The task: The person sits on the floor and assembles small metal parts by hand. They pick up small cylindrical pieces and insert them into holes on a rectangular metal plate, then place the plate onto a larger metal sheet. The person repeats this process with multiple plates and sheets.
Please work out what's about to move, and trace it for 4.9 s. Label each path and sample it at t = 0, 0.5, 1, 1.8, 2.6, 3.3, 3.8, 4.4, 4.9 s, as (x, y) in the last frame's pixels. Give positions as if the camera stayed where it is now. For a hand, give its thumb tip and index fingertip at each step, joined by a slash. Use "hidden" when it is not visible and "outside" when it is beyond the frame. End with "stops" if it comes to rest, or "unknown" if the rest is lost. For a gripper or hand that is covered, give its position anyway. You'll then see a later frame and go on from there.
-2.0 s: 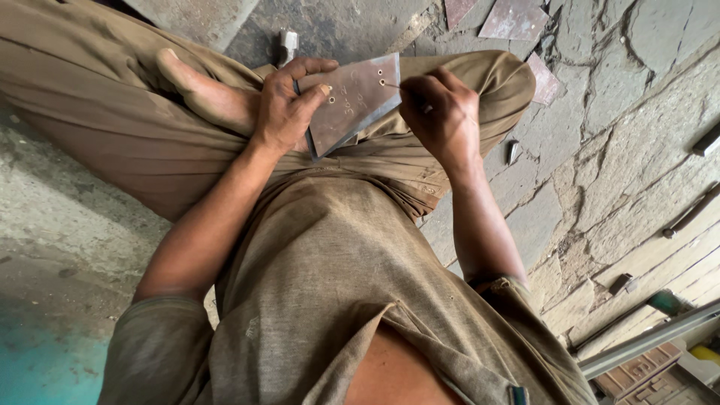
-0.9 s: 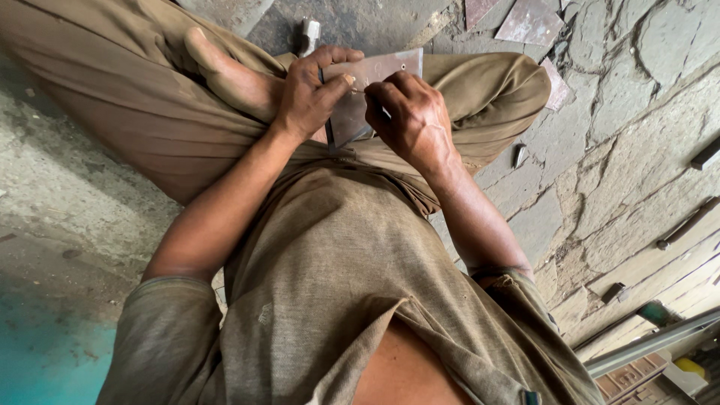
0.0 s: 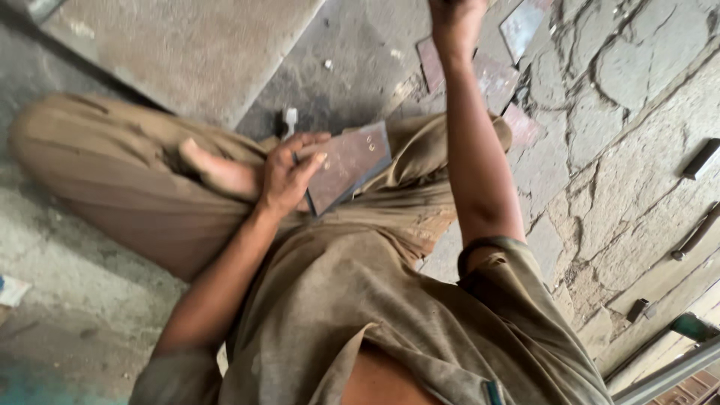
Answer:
brown metal template plate with four holes: (347, 164) (343, 167) (338, 177) (572, 125) (563, 108) (562, 113) (568, 106) (367, 61) (318, 54)
dark grey trapezoid metal sheet: (358, 183) (355, 186) (339, 205) (348, 170) (394, 30) stops
left hand: (320, 156)/(325, 138) (319, 156)/(324, 140) (320, 161)/(328, 145) (309, 129)/(323, 130) (374, 39)/(361, 19) (376, 60)/(377, 44) (373, 103)/(366, 111) (367, 70)/(360, 61) (301, 48)/(300, 38)

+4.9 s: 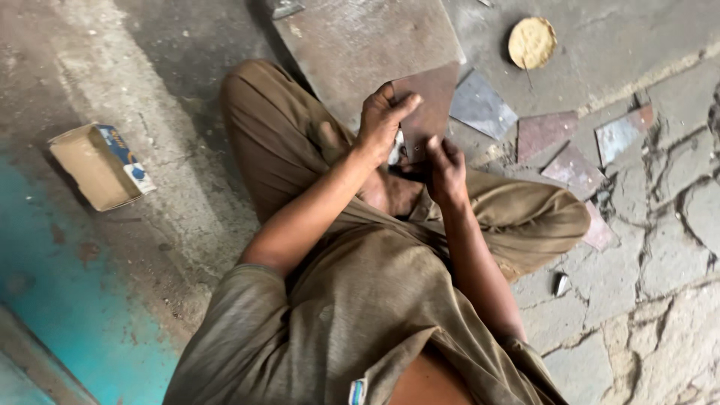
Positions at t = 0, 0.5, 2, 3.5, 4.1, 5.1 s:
brown metal template plate with four holes: (424, 107) (446, 119) (515, 241) (450, 217) (448, 218) (445, 220)
dark grey trapezoid metal sheet: hidden hidden (448, 226) (440, 236) stops
left hand: (414, 99)/(416, 92) (419, 99)/(421, 84) (446, 184)/(453, 192) (429, 204)/(445, 185) (429, 205)/(446, 185) (428, 206)/(442, 195)
right hand: (434, 140)/(422, 135) (452, 159)/(423, 137) (519, 274)/(541, 236) (472, 249)/(491, 219) stops

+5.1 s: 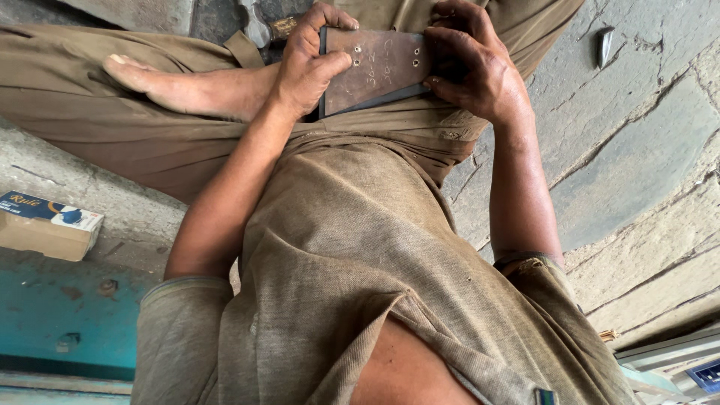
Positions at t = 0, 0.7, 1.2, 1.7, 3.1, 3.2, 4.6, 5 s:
brown metal template plate with four holes: (374, 68) (363, 61) (358, 60) (358, 59) (323, 19) (319, 8) (325, 3) (308, 7)
dark grey trapezoid metal sheet: (377, 99) (371, 92) (368, 94) (370, 95) (341, 54) (339, 44) (344, 34) (330, 39)
left hand: (344, 61)/(349, 33) (330, 53)/(331, 19) (325, 56)/(320, 19) (324, 54)/(324, 17) (288, 23)/outside (283, 10)/outside (291, 1)/outside (277, 9)/outside
right hand: (425, 86)/(430, 33) (453, 52)/outside (419, 25)/(416, 4) (418, 25)/(415, 7) outside outside outside outside

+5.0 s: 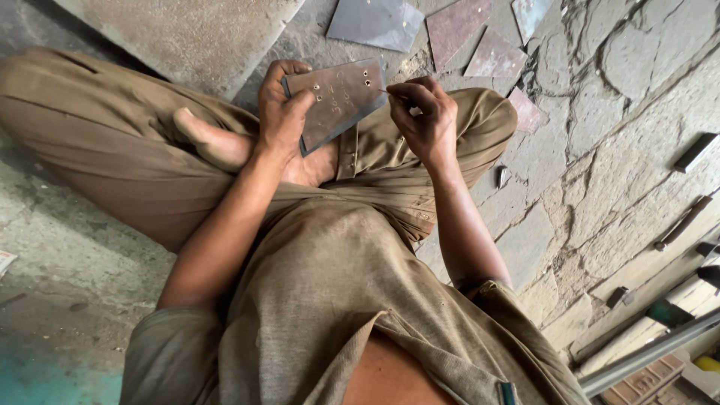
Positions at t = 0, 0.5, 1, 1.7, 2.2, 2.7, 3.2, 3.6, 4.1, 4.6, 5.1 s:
brown metal template plate with four holes: (335, 100) (335, 100) (333, 98) (333, 101) (337, 104) (317, 113) (333, 105) (313, 112) (350, 81) (348, 75) (347, 75)
dark grey trapezoid metal sheet: (344, 125) (343, 125) (343, 124) (343, 127) (346, 129) (343, 135) (352, 133) (331, 143) (339, 130) stops
thin marking stick: (380, 89) (375, 84) (372, 82) hidden hidden hidden hidden hidden (356, 86) (349, 78) (348, 77)
left hand: (310, 94)/(307, 71) (310, 93)/(309, 72) (310, 93)/(310, 73) (308, 95)/(305, 74) (311, 101)/(308, 77) (304, 111)/(298, 91) (307, 115)/(301, 89) (301, 105)/(289, 81) (331, 75)/(328, 57) stops
right hand: (396, 99)/(393, 91) (381, 92)/(379, 82) (379, 90)/(376, 82) (446, 26)/(444, 20) outside outside (430, 107)/(433, 93) (374, 120)/(370, 98) (365, 93)/(364, 83) (355, 84)/(354, 75) (355, 83)/(354, 73)

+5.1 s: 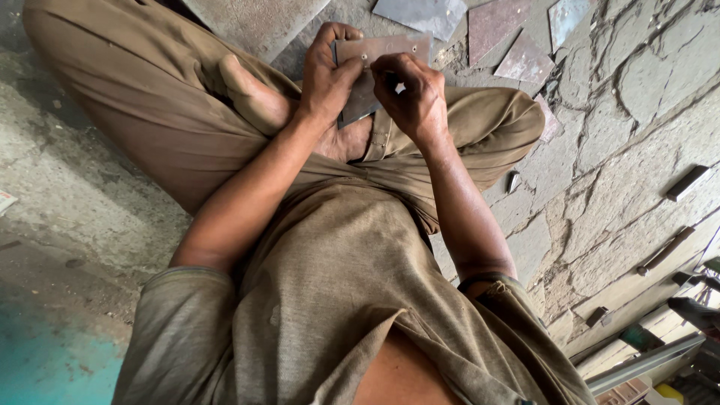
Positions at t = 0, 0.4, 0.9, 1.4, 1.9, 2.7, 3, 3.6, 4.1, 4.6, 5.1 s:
brown metal template plate with four holes: (369, 65) (369, 63) (386, 79) (384, 82) (378, 84) (490, 83) (621, 164) (596, 179) (621, 130) (580, 159) (565, 150)
dark grey trapezoid metal sheet: (356, 119) (356, 117) (397, 106) (394, 111) (373, 116) (380, 84) (420, 54) outside stops
thin marking stick: (371, 69) hidden hidden hidden hidden hidden hidden hidden hidden outside outside
left hand: (356, 62)/(356, 42) (355, 61)/(355, 40) (363, 69)/(363, 43) (358, 74)/(360, 46) (354, 71)/(359, 46) (342, 51)/(351, 43) (374, 9)/(385, 12) outside outside unknown
right hand: (377, 75)/(378, 65) (379, 68)/(378, 61) outside outside (408, 109)/(416, 43) (497, 142)/(525, 96) (563, 183)/(567, 158) (562, 195)/(562, 169) (561, 149)/(564, 134) (563, 173)/(549, 163) (515, 166)/(505, 161)

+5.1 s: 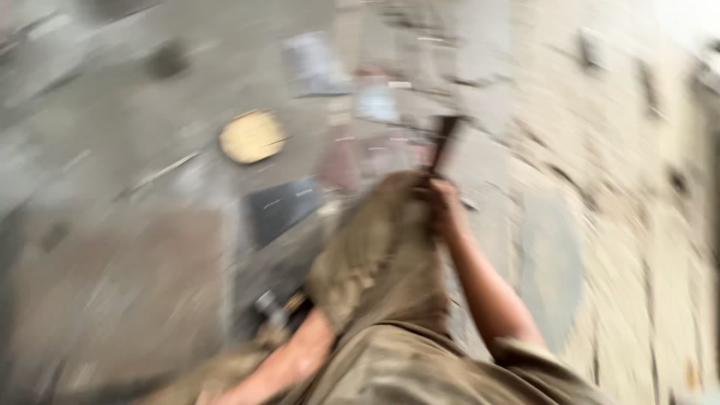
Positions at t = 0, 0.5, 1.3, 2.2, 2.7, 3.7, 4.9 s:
brown metal template plate with four holes: (443, 144) (438, 163) (482, 240) (388, 291) (376, 267) stops
dark grey trapezoid metal sheet: hidden hidden (367, 279) (357, 315) (344, 283) (387, 287) (389, 288)
left hand: (93, 200)/(41, 200) (239, 233)/(218, 230) (343, 262)/(349, 258) (359, 267)/(349, 242) (359, 288)/(345, 256) (356, 283)/(345, 263) (356, 282)/(345, 263)
right hand: (429, 186)/(423, 186) (439, 193)/(420, 184) (495, 262)/(474, 230) (420, 259)/(400, 252) (413, 262)/(391, 236) (403, 252)/(389, 237) (402, 252)/(389, 235)

